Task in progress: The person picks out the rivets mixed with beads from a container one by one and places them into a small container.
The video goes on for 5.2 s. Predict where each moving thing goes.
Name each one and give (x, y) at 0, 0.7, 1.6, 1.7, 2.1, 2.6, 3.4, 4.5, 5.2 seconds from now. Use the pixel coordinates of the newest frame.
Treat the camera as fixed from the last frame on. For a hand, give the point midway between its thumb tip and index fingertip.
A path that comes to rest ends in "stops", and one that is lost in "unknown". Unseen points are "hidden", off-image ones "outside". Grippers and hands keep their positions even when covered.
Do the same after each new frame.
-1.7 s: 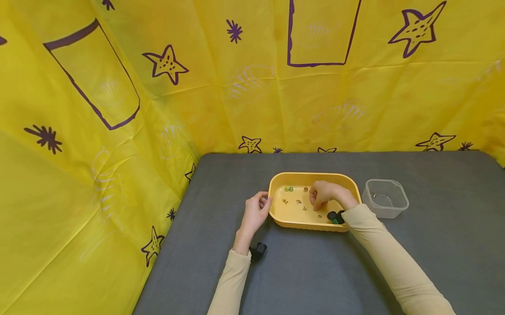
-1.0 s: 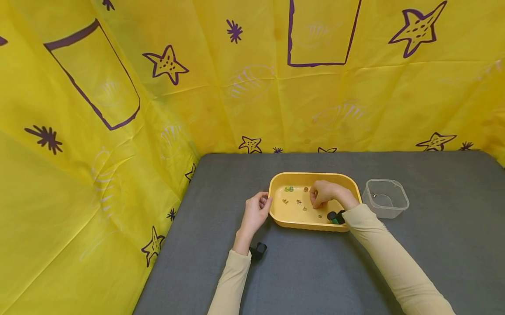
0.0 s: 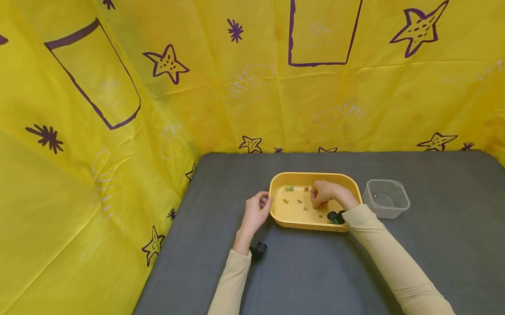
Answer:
small metal rivet: (316, 208) (317, 208) (319, 205) (319, 204) (320, 200) (323, 197) (334, 191) (359, 190) (371, 191)
right hand: (315, 206) (316, 205) (319, 204) (320, 203) (321, 201) (323, 198) (335, 191) (360, 189) (374, 191)

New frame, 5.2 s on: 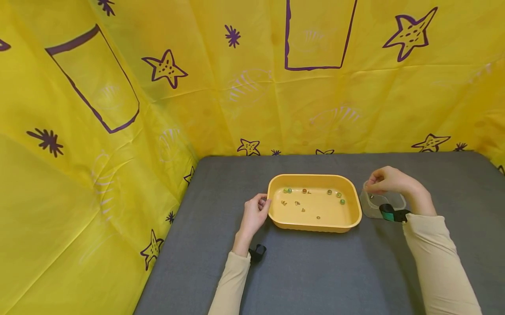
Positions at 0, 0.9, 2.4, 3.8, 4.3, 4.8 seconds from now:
right hand: (370, 191) (376, 197) (355, 185) (322, 197) (319, 205) (316, 210)

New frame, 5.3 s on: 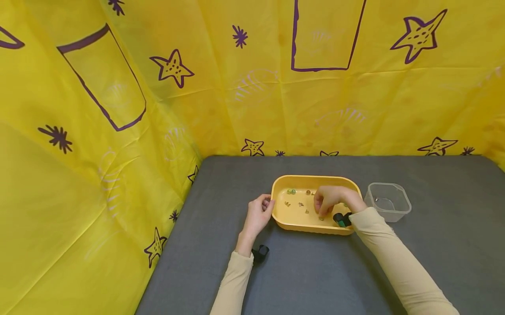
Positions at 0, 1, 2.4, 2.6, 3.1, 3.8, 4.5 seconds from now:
small metal rivet: (322, 219) (322, 221) (322, 218) (322, 216) (323, 210) (329, 201) (333, 195)
right hand: (319, 217) (320, 221) (321, 217) (321, 216) (323, 210) (329, 201) (336, 196)

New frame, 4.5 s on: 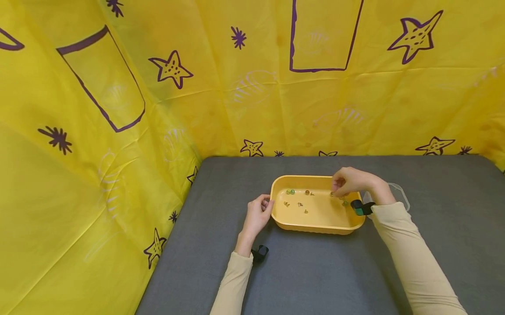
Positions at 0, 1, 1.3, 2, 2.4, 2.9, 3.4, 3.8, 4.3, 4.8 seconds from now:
small metal rivet: (332, 195) (356, 191) (364, 192) (371, 195) (375, 196) hidden hidden hidden hidden hidden
right hand: (335, 196) (356, 192) (363, 192) (372, 194) (376, 196) (378, 197) (375, 193) (366, 190) (351, 188) (335, 190)

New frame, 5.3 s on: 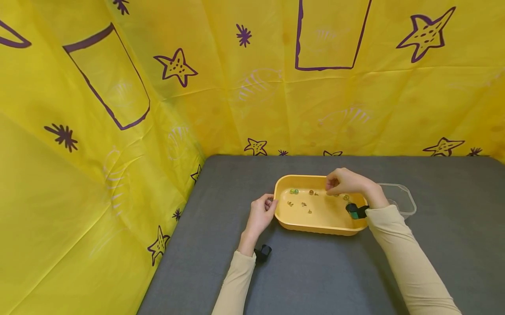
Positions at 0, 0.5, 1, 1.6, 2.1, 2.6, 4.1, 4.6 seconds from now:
right hand: (327, 194) (318, 201) (313, 207) (309, 211) (308, 213) (309, 213) (310, 212) (313, 210)

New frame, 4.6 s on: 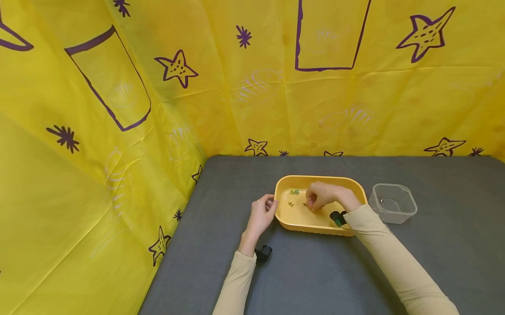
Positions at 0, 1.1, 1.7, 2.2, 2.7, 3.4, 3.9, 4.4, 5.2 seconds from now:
small metal rivet: (313, 210) (326, 201) (333, 199) (338, 197) (347, 195) (358, 194) (366, 194) (373, 194) (382, 198)
right hand: (313, 210) (326, 200) (332, 198) (338, 197) (346, 196) (358, 195) (366, 195) (375, 196) (384, 199)

